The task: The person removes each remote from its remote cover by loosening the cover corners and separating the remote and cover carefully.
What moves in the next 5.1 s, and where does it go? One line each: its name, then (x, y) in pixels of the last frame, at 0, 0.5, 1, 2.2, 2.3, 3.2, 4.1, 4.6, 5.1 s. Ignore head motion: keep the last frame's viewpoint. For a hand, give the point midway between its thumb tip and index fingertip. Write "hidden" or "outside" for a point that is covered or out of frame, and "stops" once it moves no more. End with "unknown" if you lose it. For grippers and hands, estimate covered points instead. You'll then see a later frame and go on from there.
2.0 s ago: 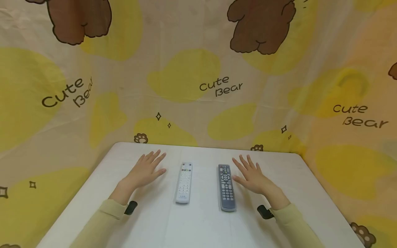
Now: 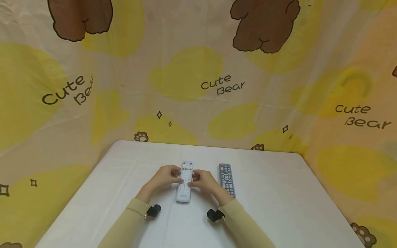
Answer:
white remote control: (185, 182) (185, 181) (185, 179) (188, 163) (189, 164) (183, 170) (182, 180) (181, 184) (181, 185)
translucent silicone remote cover: (185, 185) (185, 185) (185, 182) (188, 163) (188, 164) (183, 174) (181, 184) (181, 186) (181, 188)
left hand: (180, 176) (180, 175) (179, 171) (179, 164) (178, 164) (176, 163) (175, 172) (175, 176) (176, 177)
right hand: (188, 178) (188, 177) (188, 173) (187, 165) (188, 165) (187, 165) (186, 175) (185, 178) (185, 180)

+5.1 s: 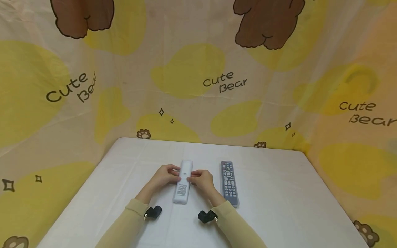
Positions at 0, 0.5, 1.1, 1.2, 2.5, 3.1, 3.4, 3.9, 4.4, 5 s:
left hand: (178, 174) (178, 173) (178, 163) (179, 162) (181, 158) stops
right hand: (187, 177) (187, 177) (188, 176) (188, 176) (189, 172) (189, 162) (190, 159) stops

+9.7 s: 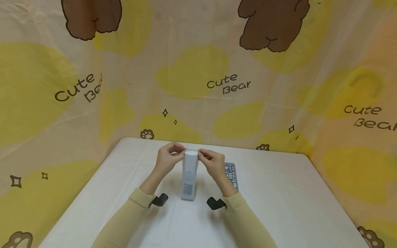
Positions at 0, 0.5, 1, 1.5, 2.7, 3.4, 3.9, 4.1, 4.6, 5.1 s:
left hand: (182, 152) (181, 149) (179, 151) (178, 151) (181, 152) (180, 158) (179, 162) (179, 164) (178, 166) (179, 168)
right hand: (196, 152) (197, 151) (195, 153) (194, 153) (193, 154) (194, 158) (194, 161) (194, 163) (194, 165) (194, 167)

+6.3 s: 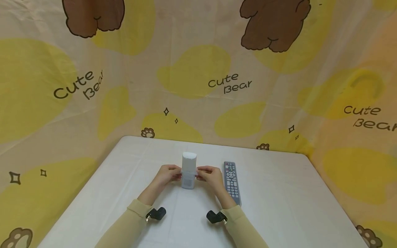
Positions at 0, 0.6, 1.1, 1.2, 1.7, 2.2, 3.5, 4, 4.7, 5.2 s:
right hand: (195, 170) (196, 171) (195, 172) (195, 173) (195, 175) (195, 177) (194, 172) (196, 161) (193, 156) (192, 156)

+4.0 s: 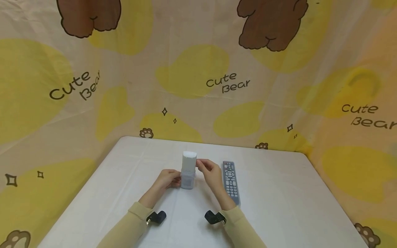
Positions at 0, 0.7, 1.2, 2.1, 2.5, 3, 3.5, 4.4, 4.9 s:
white remote control: (189, 169) (188, 169) (188, 168) (191, 168) (191, 167) (192, 167) (194, 165) stops
translucent silicone remote cover: (188, 180) (188, 180) (188, 179) (187, 180) (186, 179) (184, 177) (184, 175) stops
left hand: (179, 175) (179, 175) (178, 175) (180, 172) (179, 171) (178, 170) (177, 170) (173, 171) (173, 170)
right hand: (195, 161) (191, 156) (191, 156) (194, 156) (197, 157) (201, 156) (201, 156) stops

